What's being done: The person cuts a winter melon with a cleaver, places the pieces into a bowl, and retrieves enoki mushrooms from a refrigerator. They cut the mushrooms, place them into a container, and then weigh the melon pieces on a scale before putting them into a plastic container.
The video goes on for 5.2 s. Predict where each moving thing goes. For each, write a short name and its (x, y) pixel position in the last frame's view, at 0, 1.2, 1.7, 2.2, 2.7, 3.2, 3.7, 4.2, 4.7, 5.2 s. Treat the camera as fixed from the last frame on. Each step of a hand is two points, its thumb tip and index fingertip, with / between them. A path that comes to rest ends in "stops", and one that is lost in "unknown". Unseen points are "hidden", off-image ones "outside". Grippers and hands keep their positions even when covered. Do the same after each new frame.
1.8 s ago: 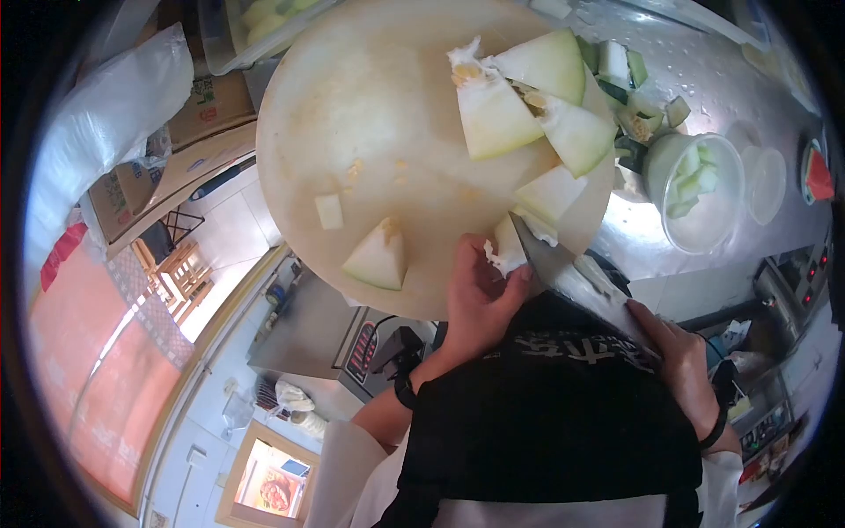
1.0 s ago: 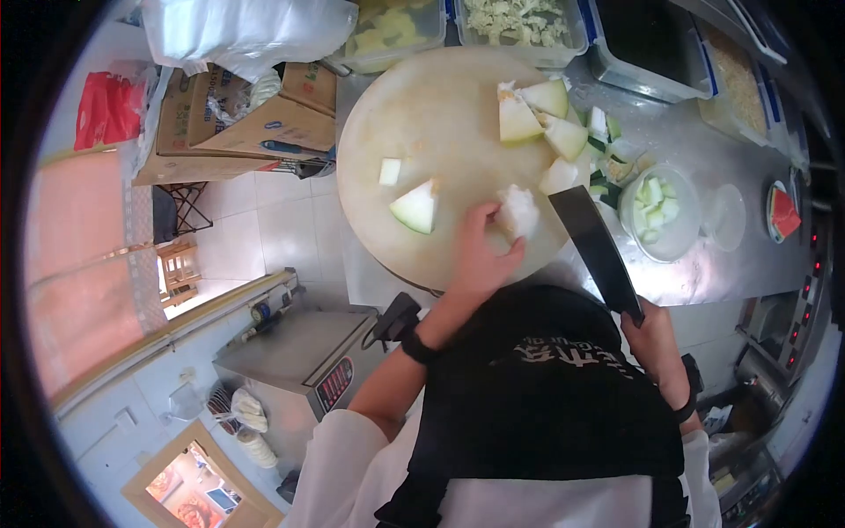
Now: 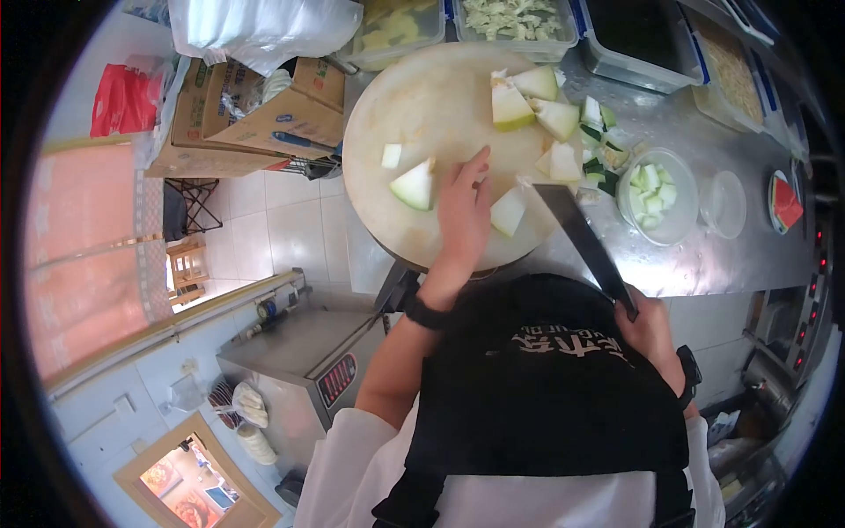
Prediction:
cleaver: (585, 244) (594, 222) (548, 209) (578, 213) (558, 222) (546, 208) (544, 192) (567, 222) (578, 257) (602, 282)
winter melon chunk: (508, 213) (477, 225) (454, 230) hidden hidden hidden (436, 235) (358, 139) (378, 109) (378, 109)
winter melon wedge: (415, 185) (415, 185) (415, 185) (493, 180) (497, 192) (498, 190) (443, 212) (355, 117) (389, 81) (389, 81)
left hand: (503, 189)/(487, 167) (472, 233)/(461, 213) (425, 211)/(393, 181) (496, 205)/(474, 158) (503, 213)/(477, 169) (505, 214)/(481, 170) (452, 232)/(422, 196) (369, 134)/(328, 108) (400, 146)/(384, 122) (550, 186)/(547, 155)
right hand: (621, 305)/(616, 283) (623, 288)/(620, 287) (589, 271)/(587, 254) (616, 286)/(613, 260) (604, 285)/(596, 253) (598, 268)/(589, 249) (581, 260)/(581, 249) (607, 289)/(604, 272) (621, 314)/(614, 288) (646, 333)/(643, 305)

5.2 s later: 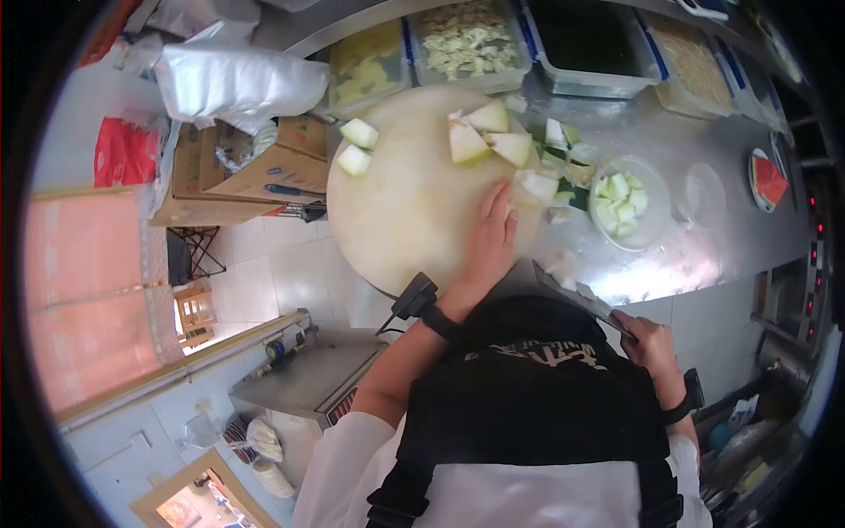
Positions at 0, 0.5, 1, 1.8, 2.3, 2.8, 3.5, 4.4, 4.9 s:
cleaver: (576, 296) (596, 268) (602, 274) (627, 256) (599, 267) (575, 259) (533, 266) (589, 227) (558, 236)
winter melon wedge: (511, 148) (511, 148) (511, 148) (511, 148) (497, 193) (482, 238) (482, 241) (470, 262) (466, 237)
left hand: (511, 214)/(505, 185) (598, 306)/(615, 280) (592, 264)/(600, 234) (546, 213)/(556, 186) (526, 156)/(539, 133) (492, 257)/(463, 229) (492, 259)/(462, 233) (454, 274)/(460, 231) (466, 244)/(448, 230)
right hand: (626, 338)/(618, 312) (631, 313)/(632, 283) (635, 310)/(632, 282) (648, 304)/(650, 290) (631, 313)/(632, 297) (611, 315)/(609, 293) (584, 314)/(574, 285) (613, 287)/(612, 273) (601, 289)/(596, 269)

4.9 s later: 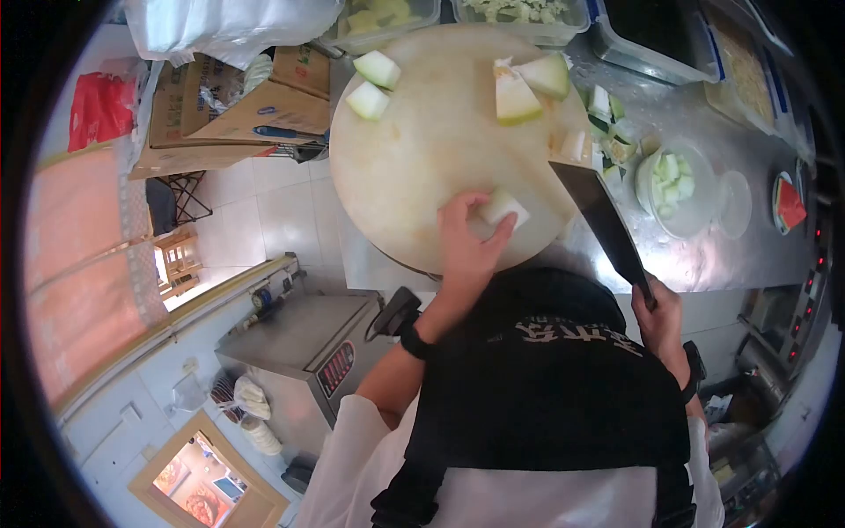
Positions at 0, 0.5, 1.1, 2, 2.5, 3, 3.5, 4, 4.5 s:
cleaver: (601, 222) (553, 246) (552, 246) (624, 208) (619, 188) (590, 206) (623, 214) (641, 215) (612, 227)
winter melon wedge: (503, 209) (487, 213) (490, 210) (487, 207) (505, 212) (504, 210) (415, 126) (408, 129) (513, 212)
left hand: (503, 219)/(484, 199) (490, 221)/(465, 209) (493, 223)/(468, 210) (488, 226)/(492, 197) (494, 223)/(484, 196) (497, 227)/(483, 201) (436, 132)/(414, 104) (431, 138)/(393, 111) (525, 227)/(499, 193)
right hand: (637, 288)/(636, 267) (624, 305)/(608, 260) (624, 303)/(603, 255) (645, 278)/(643, 285) (648, 261)/(647, 253) (628, 274)/(625, 263) (642, 280)/(639, 281) (654, 280)/(650, 285) (641, 294)/(637, 280)

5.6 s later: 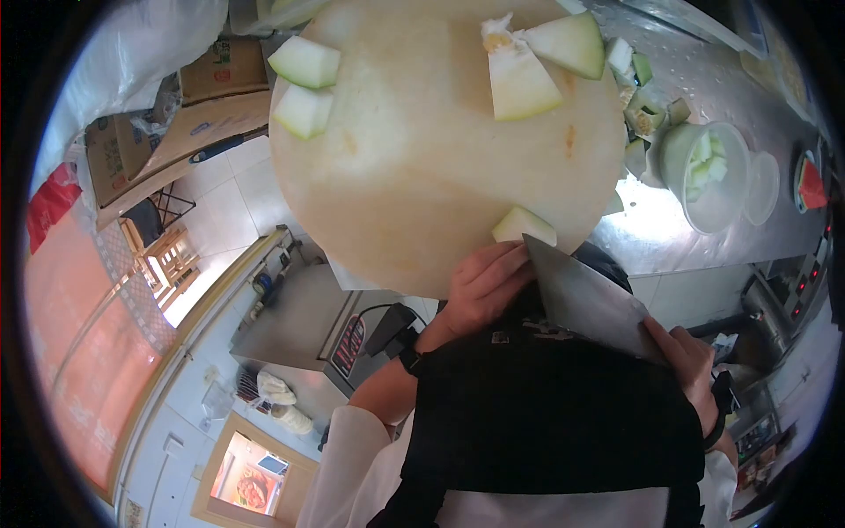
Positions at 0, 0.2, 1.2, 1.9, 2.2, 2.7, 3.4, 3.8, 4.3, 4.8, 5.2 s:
cleaver: (588, 301) (586, 296) (691, 186) (643, 242) (612, 263) (614, 267) (601, 252) (677, 201) (625, 237) (568, 290) (573, 281)
winter melon wedge: (523, 227) (522, 225) (358, 189) stops
winter melon wedge: (520, 79) (520, 79) (520, 79) (559, 223) (555, 221) (555, 223) (556, 224) (548, 281) (529, 225) (526, 228) (521, 228)
left hand: (522, 277)/(535, 261) (519, 279)/(531, 262) (454, 197)/(423, 169) (564, 249)/(538, 205) (560, 248)/(526, 211) (559, 247)/(527, 214) (559, 249)/(528, 216) (530, 310)/(547, 238) (540, 244)/(508, 198) (516, 253)/(493, 221) (513, 253)/(485, 223)
right hand: (661, 354)/(648, 318) (659, 351)/(646, 315) (688, 276)/(683, 277) (661, 317)/(666, 294) (644, 334)/(649, 307) (646, 341)/(650, 314) (639, 329)/(639, 300) (681, 285)/(677, 278) (663, 312)/(663, 285) (638, 350)/(641, 307) (659, 336)/(641, 299)

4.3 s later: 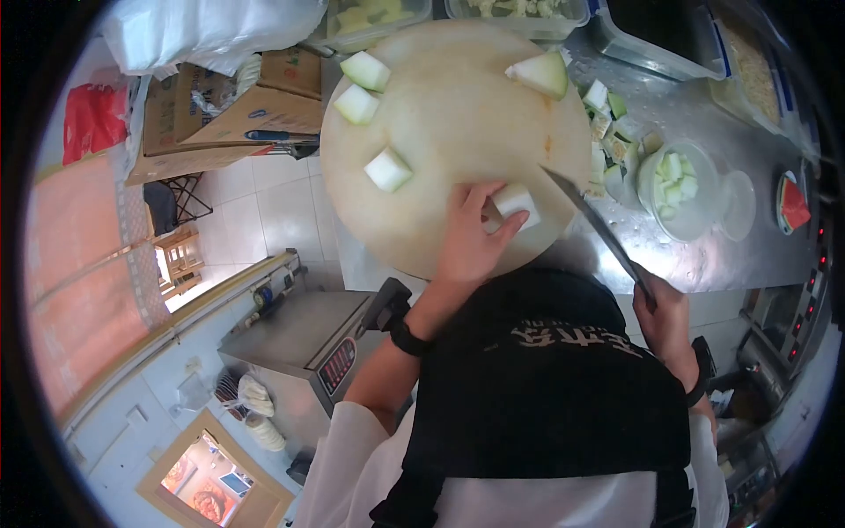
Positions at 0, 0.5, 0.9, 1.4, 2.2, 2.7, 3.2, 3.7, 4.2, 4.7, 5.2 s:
cleaver: (597, 224) (549, 269) (553, 261) (549, 238) (623, 208) (574, 234) (559, 266) (560, 237) (565, 262) (525, 227) (641, 181)
winter melon wedge: (515, 207) (513, 211) (509, 212) (504, 215) (490, 206) (525, 225) (523, 220) (518, 214) (523, 218) (523, 212) (406, 156)
left hand: (523, 220)/(499, 185) (504, 230)/(486, 201) (502, 231)/(480, 203) (505, 228)/(481, 205) (494, 220)/(473, 188) (526, 241)/(500, 215) (512, 267)/(519, 256) (520, 254)/(539, 236) (516, 258)/(527, 247) (525, 257)/(541, 239) (496, 156)/(509, 120)
right hand: (639, 291)/(635, 263) (617, 320)/(615, 280) (635, 307)/(613, 267) (624, 294)/(605, 245) (649, 287)/(649, 275) (618, 303)/(614, 272) (629, 324)/(619, 285) (621, 304)/(612, 255) (638, 320)/(622, 280) (600, 286)/(592, 251) (654, 261)/(651, 252)

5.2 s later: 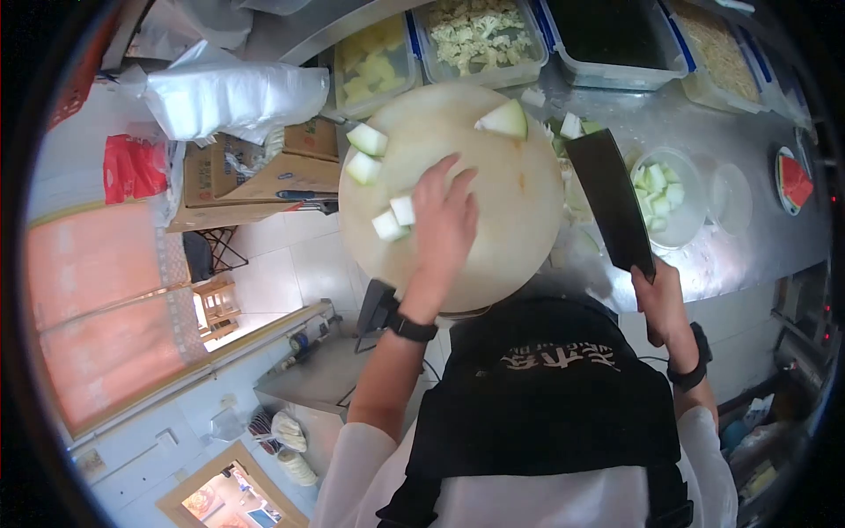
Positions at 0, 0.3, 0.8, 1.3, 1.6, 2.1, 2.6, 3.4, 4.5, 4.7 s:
cleaver: (610, 198) (607, 225) (596, 236) (542, 279) (545, 279) (550, 247) (596, 229) (570, 265) (558, 192) (593, 188)
winter melon wedge: (504, 120) (524, 124) (497, 225) (495, 255) (498, 255) (490, 251) (507, 247) (500, 223) (499, 218) (503, 232)
left hand: (470, 200)/(473, 169) (521, 137)/(531, 104) (506, 247)/(474, 211) (509, 279)/(473, 245) (507, 276)/(473, 246) (502, 274)/(478, 238) (511, 264)/(503, 219) (502, 258)/(510, 240) (505, 249)/(510, 226) (505, 254)/(491, 212)
right hand: (632, 270)/(631, 262) (632, 293)/(630, 282) (623, 302)/(622, 289) (605, 339)/(592, 301) (602, 339)/(590, 301) (599, 304)/(597, 287) (633, 286)/(630, 275) (640, 292)/(614, 249) (607, 250)/(605, 239) (628, 256)/(630, 252)

